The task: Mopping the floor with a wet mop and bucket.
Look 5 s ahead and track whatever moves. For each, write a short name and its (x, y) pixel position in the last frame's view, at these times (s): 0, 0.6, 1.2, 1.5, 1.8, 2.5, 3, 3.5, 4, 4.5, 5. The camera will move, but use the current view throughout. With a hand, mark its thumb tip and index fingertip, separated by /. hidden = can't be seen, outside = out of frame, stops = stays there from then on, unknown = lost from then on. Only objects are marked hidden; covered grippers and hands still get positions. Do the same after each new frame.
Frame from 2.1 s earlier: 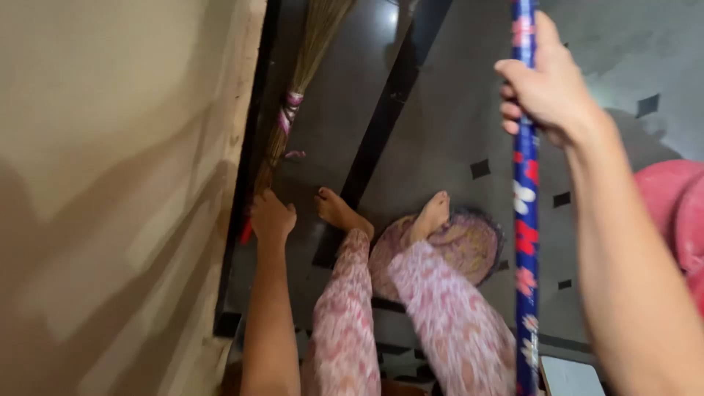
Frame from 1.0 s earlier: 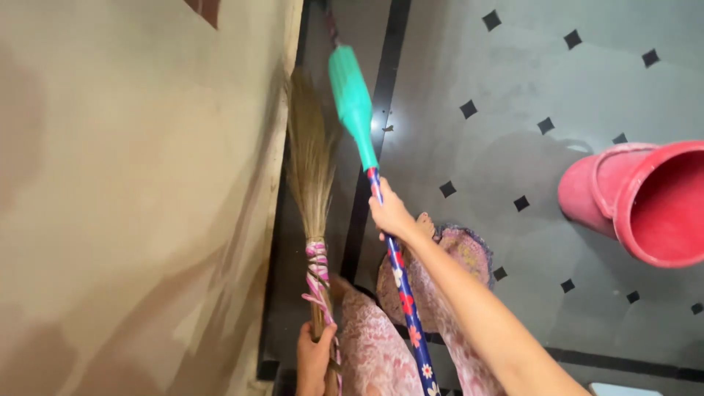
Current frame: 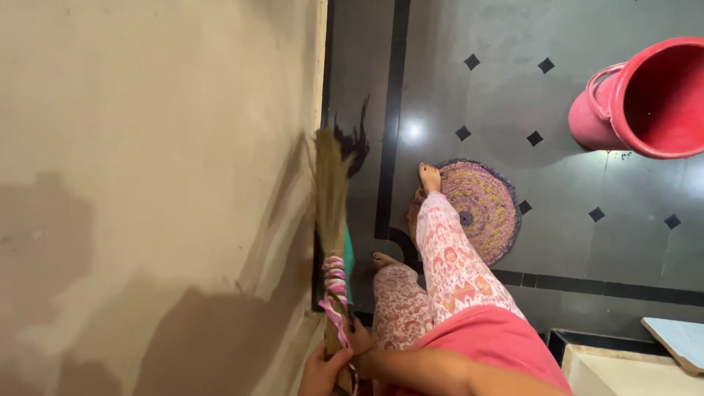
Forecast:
floral-handled mop with teal wringer: (349, 288) (354, 156) (386, 81) (375, 234) (383, 301) (445, 84) (464, 116) (434, 274) (472, 179) (549, 38) (494, 182)
straw broom with pink ties: (336, 277) (332, 156) (369, 107) (379, 111) (385, 114) (401, 121) (370, 116) (335, 223) (332, 215) (353, 193) (356, 162)
left hand: (347, 350)/(347, 345) (361, 219)/(361, 211) (384, 152)/(380, 147) unknown
right hand: (335, 326)/(337, 318) (352, 175)/(345, 179) (382, 102)/(364, 105) (367, 259)/(364, 255) (375, 328)/(379, 320) (431, 110)/(429, 116) (451, 160)/(449, 171) (417, 326)/(414, 339) (454, 212)/(449, 230) (537, 75)/(538, 80) (479, 226)/(478, 230)

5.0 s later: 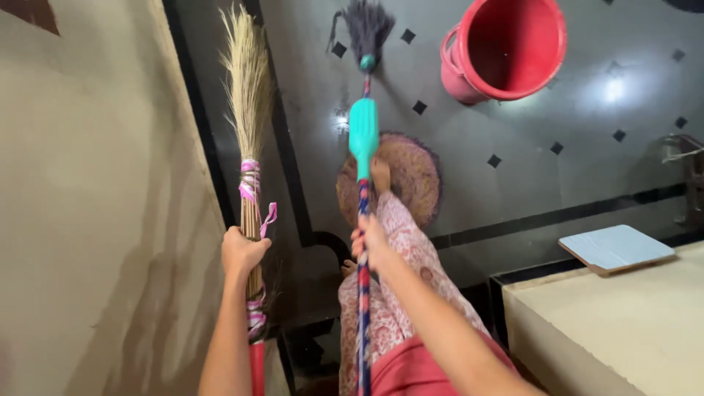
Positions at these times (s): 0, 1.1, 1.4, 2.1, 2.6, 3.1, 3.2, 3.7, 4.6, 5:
floral-handled mop with teal wringer: (363, 171) (368, 263) (370, 287) (304, 356) (274, 275) (323, 342) (350, 369) outside (444, 274) (488, 289)
straw broom with pink ties: (250, 181) (211, 120) (239, 134) stops
left hand: (268, 241)/(246, 235) (240, 181)/(207, 173) (351, 264)/(328, 255) (328, 375)/(327, 374) (307, 329)/(311, 323) outside outside outside (549, 326)/(537, 324) (586, 363)/(580, 360)

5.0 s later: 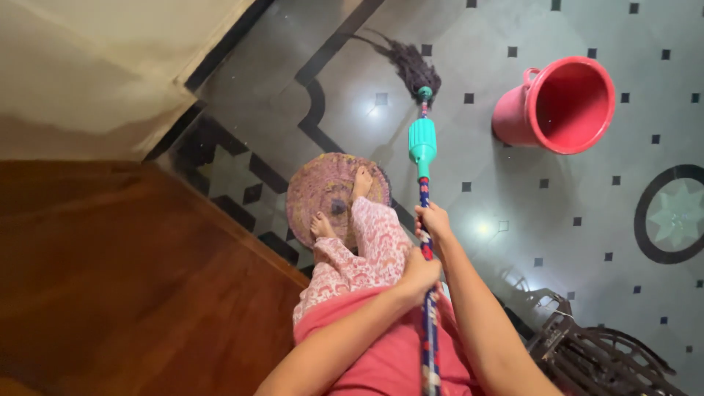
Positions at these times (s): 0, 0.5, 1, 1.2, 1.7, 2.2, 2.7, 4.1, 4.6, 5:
floral-handled mop with teal wringer: (424, 172) (288, 172) (344, 178) (403, 194) (455, 160) (509, 29) (502, 19) (550, 4) (459, 63) (493, 32)
red plastic bucket: (557, 106) (557, 106) (557, 106) (557, 106) (557, 106) (557, 106) (557, 106) (557, 106) (557, 111) (537, 118)
left hand: (437, 264)/(433, 261) (320, 272)/(316, 267) (360, 271)/(358, 270) (400, 285)/(396, 279) (424, 261)/(420, 260) (467, 104)/(464, 97) (421, 83)/(425, 60) outside/(449, 6) (351, 70)/(349, 75) unknown
right hand: (416, 208)/(419, 210) (292, 218)/(290, 216) (334, 209)/(338, 205) (384, 221)/(387, 218) (418, 186)/(423, 182) (461, 64)/(464, 65) (448, 53)/(457, 52) (483, 26)/(478, 39) (511, 103)/(533, 104) (521, 110)/(521, 112)

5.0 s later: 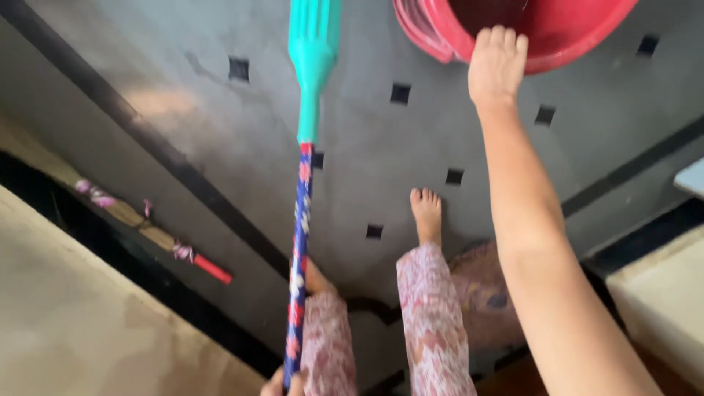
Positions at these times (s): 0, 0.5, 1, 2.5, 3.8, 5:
floral-handled mop with teal wringer: (326, 131) (255, 92) (284, 173) outside outside outside
red plastic bucket: (515, 17) (425, 153) (300, 277) (292, 336) stops
right hand: (481, 54)/(484, 52) (367, 231)/(368, 224) (261, 320)/(267, 311) outside outside outside

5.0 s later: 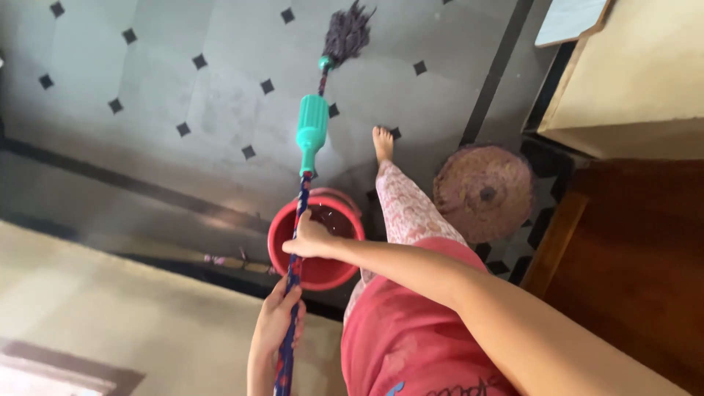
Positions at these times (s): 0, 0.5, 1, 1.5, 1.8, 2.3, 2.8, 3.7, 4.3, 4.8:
floral-handled mop with teal wringer: (308, 167) (297, 191) (387, 2) outside (429, 28) (336, 215) (332, 168) outside (292, 58) (223, 82)
left hand: (298, 288)/(303, 281) (287, 327)/(282, 303) (362, 104)/(361, 101) (430, 30)/(431, 29) (384, 118)/(382, 119) (314, 357)/(312, 335) (323, 290)/(323, 271) outside (120, 16)/(166, 11) outside
right hand: (289, 246)/(315, 216) (274, 267)/(293, 241) (352, 75)/(360, 70) (429, 3)/(437, 3) (382, 88)/(397, 80) (309, 279)/(332, 245) (308, 218)/(314, 207) outside (243, 55)/(243, 62) (194, 63)/(206, 81)

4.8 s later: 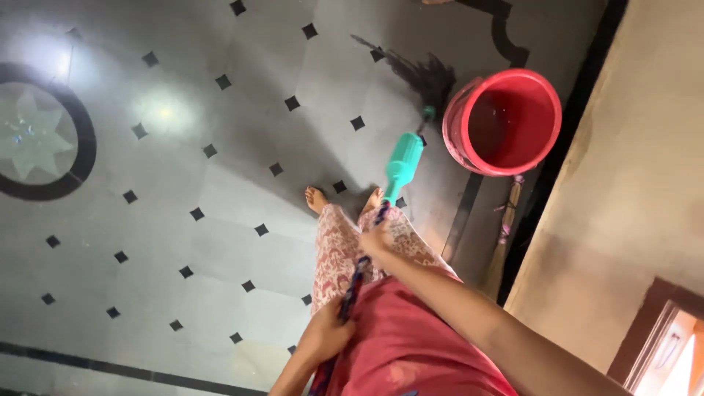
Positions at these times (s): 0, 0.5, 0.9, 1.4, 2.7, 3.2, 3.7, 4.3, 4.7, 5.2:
floral-handled mop with teal wringer: (391, 197) (270, 185) (291, 145) (387, 169) (365, 129) (347, 103) outside (281, 88) outside (309, 108)
left hand: (354, 322)/(350, 303) (249, 351)/(239, 325) (265, 292)/(257, 268) (339, 254)/(339, 261) (329, 203)/(328, 213) (319, 187)/(323, 199) (303, 50)/(306, 71) (288, 194)/(290, 206) (320, 81)/(316, 97) (284, 209)/(281, 218)
right hand: (362, 230)/(374, 222) (251, 242)/(278, 218) (271, 186)/(285, 177) (358, 202)/(385, 188) (341, 172)/(348, 164) (325, 151)/(349, 133) (290, 34)/(304, 17) (277, 121)/(295, 102) (316, 43)/(334, 26) (281, 141)/(308, 121)

